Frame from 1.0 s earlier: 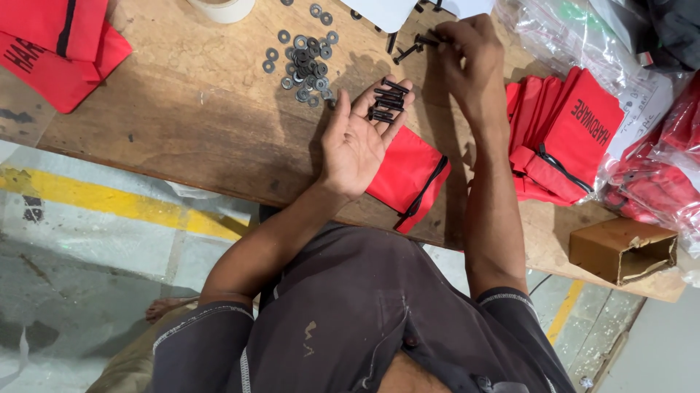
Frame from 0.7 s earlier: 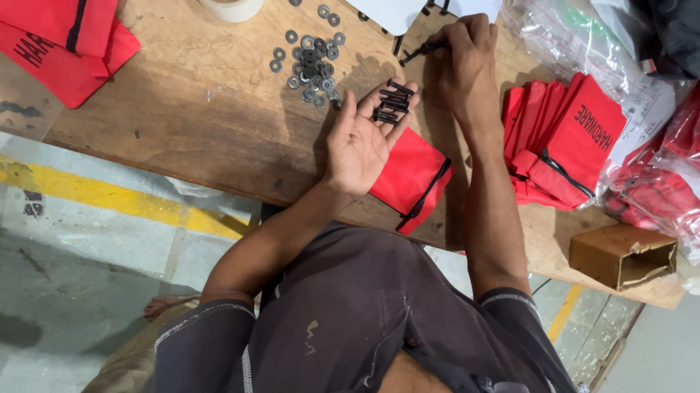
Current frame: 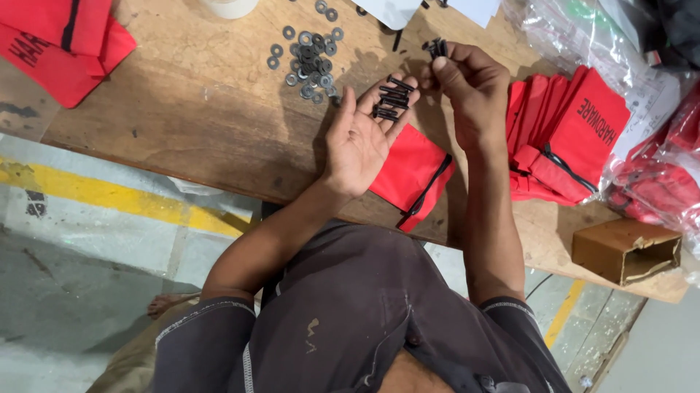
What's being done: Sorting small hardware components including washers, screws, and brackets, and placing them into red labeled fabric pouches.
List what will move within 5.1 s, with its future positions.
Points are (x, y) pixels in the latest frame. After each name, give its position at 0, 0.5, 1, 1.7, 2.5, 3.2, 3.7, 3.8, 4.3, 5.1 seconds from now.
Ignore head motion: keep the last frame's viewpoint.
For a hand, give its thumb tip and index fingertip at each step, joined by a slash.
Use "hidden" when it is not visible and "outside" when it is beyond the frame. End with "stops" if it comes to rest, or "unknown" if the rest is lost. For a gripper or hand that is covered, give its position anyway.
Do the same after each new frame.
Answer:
red zippered HARDWARE pouch: (406, 171) (406, 171) (406, 171) (406, 171) (406, 171) (406, 171) (406, 171) (406, 171) (406, 171) (485, 128)
bunch of black screws: (393, 98) (391, 99) (391, 100) (392, 101) (392, 99) (379, 118) (442, 143) (455, 149) (495, 166) (480, 149)
few black screws: (436, 50) (447, 71) (445, 76) (449, 76) (446, 74) hidden hidden hidden hidden hidden
left hand: (343, 89)/(396, 76) (343, 88)/(396, 78) (342, 90)/(395, 79) (346, 86)/(399, 76) (373, 96)/(395, 74) (365, 91)/(392, 91) (456, 120)/(475, 124) (457, 120)/(482, 124) (451, 166)/(449, 136) (454, 151)/(456, 144)
right hand: (438, 63)/(434, 54) (449, 78)/(443, 58) (492, 63)/(441, 60) (448, 84)/(443, 60) (446, 82)/(442, 58) (389, 135)/(389, 98) (467, 113)/(440, 96) (466, 114)/(441, 97) (524, 147)/(502, 130) (500, 144)/(505, 130)

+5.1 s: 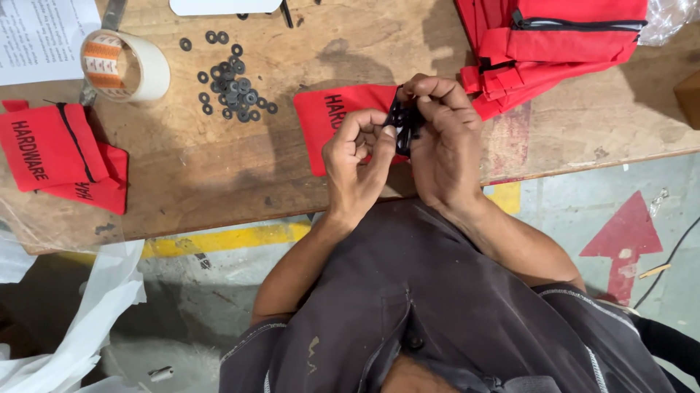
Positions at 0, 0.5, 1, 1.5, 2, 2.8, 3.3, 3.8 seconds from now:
red zippered HARDWARE pouch: (348, 123) (342, 143) (277, 172) (279, 158) (257, 166) (256, 199) (315, 222) hidden
left hand: (390, 129)/(387, 121) (339, 147)/(332, 134) (314, 168)/(300, 149) (333, 196)/(313, 168) (345, 189)/(331, 177) (291, 154)/(268, 153) (335, 187)/(347, 114) unknown
right hand: (429, 102)/(424, 85) (473, 138)/(470, 118) (359, 195)/(367, 193) (364, 191)/(374, 191) (388, 158)/(379, 173) (369, 197)/(378, 190) (388, 221)/(402, 210) (372, 175)/(378, 157)

